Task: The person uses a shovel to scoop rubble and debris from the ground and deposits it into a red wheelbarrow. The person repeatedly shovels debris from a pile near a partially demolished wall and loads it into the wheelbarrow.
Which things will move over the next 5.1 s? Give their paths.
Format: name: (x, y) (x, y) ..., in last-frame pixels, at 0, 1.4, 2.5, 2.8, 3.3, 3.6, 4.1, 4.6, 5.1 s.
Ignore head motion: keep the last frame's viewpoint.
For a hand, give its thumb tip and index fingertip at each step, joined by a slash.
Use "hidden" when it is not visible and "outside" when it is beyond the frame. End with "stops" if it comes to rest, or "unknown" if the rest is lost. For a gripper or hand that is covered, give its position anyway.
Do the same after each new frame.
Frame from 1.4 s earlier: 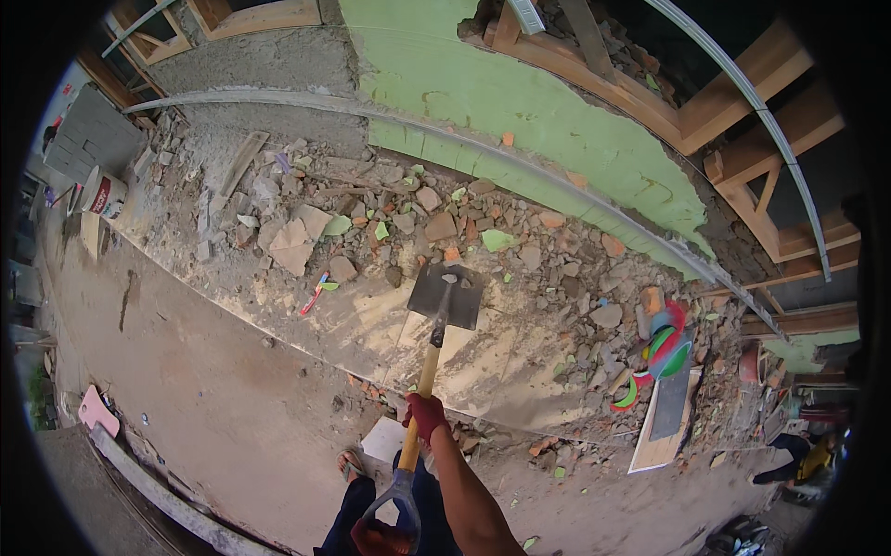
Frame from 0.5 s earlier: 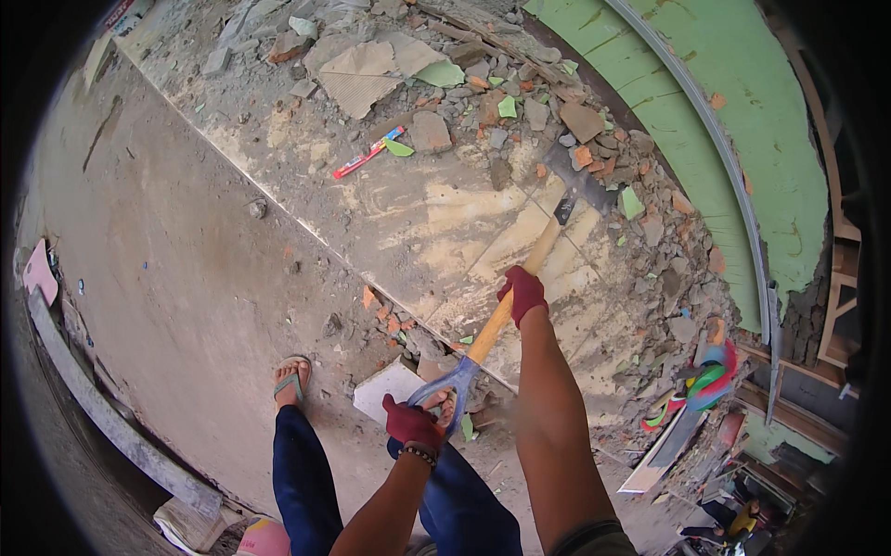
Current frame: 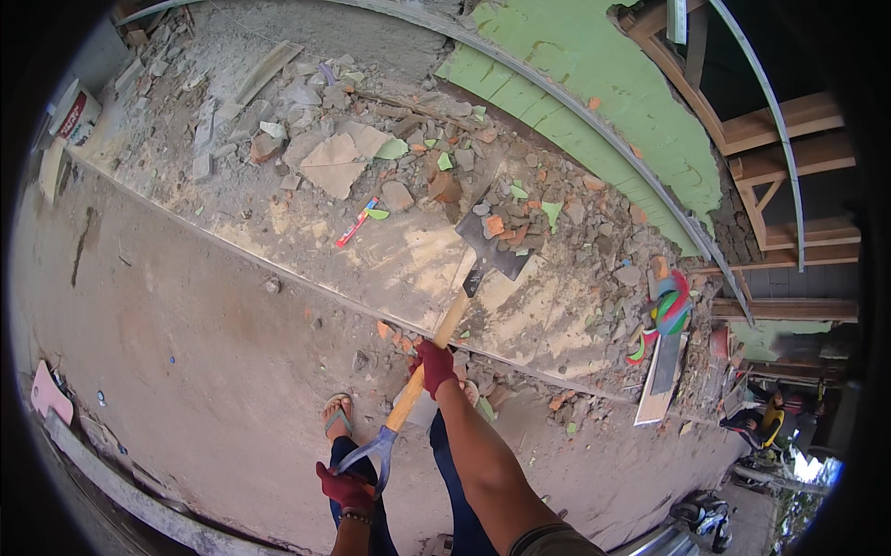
shovel with wooden shaft and D-grip: (443, 336) outside (557, 551) (552, 430) (597, 344) (626, 258) (538, 297) (494, 339) (457, 432)
scoop of rubble with brick chips: (508, 222) outside hidden hidden hidden hidden hidden hidden hidden
scoop of rubble with green plaster piece: (553, 213) (553, 213) (553, 213) (553, 213) (553, 213) (558, 188) (543, 192) (539, 240) (553, 386)
left hand: (315, 467)/(338, 470) outside outside (487, 524)/(466, 502) (583, 456)/(575, 456) (630, 312)/(624, 323) (478, 387)/(495, 390) (392, 424)/(408, 430) (286, 414)/(292, 438)
right hand: (420, 345)/(422, 348) outside (536, 530)/(529, 537) (514, 430)/(507, 444) (563, 376)/(560, 390) (592, 261)/(589, 274) (522, 297)/(524, 302) (470, 345)/(473, 352) (415, 411)/(412, 413)

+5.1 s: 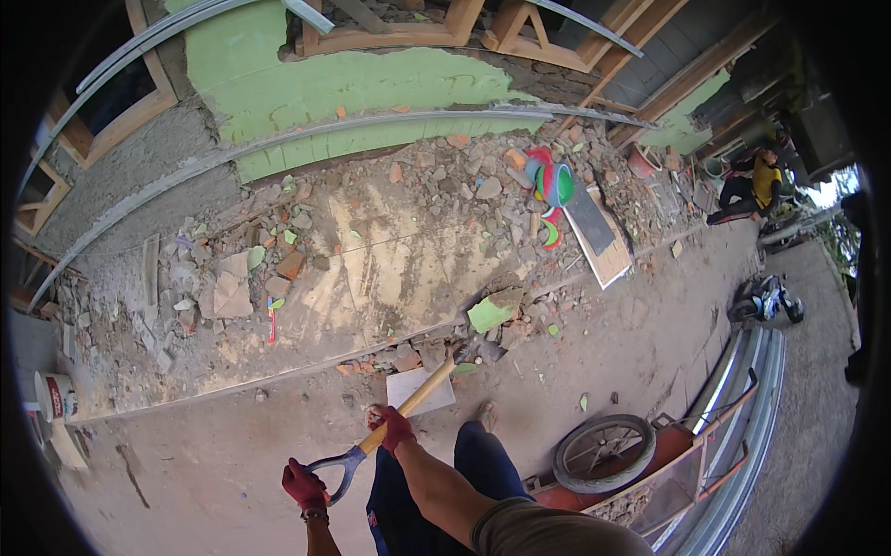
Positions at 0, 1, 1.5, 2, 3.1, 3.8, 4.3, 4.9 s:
shovel with wooden shaft and D-grip: (411, 403) (570, 546) (553, 541) (518, 433) (445, 259) (443, 299) (432, 360) (455, 447)
scoop of grey concrete rubble: (434, 180) (434, 180) (434, 180) (434, 180) (422, 185) (425, 210) (468, 255) (538, 391)
left hand: (291, 458)/(304, 470) (520, 509)/(516, 506) (506, 476)/(501, 487) (440, 472)/(437, 467) (442, 349)/(453, 351) (441, 413)/(452, 409) (362, 488)/(376, 490) (287, 486)/(286, 496)
right hand: (380, 408)/(380, 411) (563, 534)/(554, 538) (575, 539)/(567, 544) (508, 407)/(505, 414) (435, 272)/(439, 276) (431, 301)/(435, 303) (415, 369)/(420, 371) (429, 445)/(427, 449)

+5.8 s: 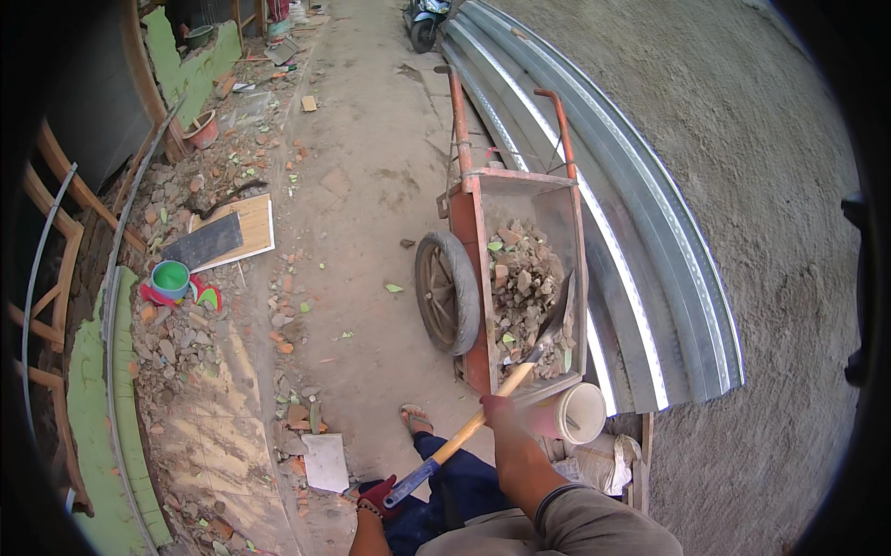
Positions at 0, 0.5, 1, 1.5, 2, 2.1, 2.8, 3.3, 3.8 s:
shovel with wooden shaft and D-grip: (490, 406) (465, 435) (294, 471) (236, 454) (211, 384) (227, 393) (271, 431) (290, 480) (380, 457)
scoop of rubble with tile shard: hidden hidden hidden (169, 352) (171, 342) (177, 342) (201, 373) (231, 397) (391, 350)
left hand: (395, 478)/(398, 491) (347, 478)/(358, 494) outside (274, 539)/(284, 538) (251, 472)/(261, 466) (270, 472)/(278, 464) (341, 517)/(347, 506) outside outside
right hand: (480, 402)/(490, 404) (472, 406)/(475, 410) (298, 434)/(303, 438) (250, 463)/(254, 465) (218, 394)/(222, 394) (223, 392)/(228, 391) (264, 429)/(266, 429) (288, 485)/(291, 486) (369, 461)/(372, 462)

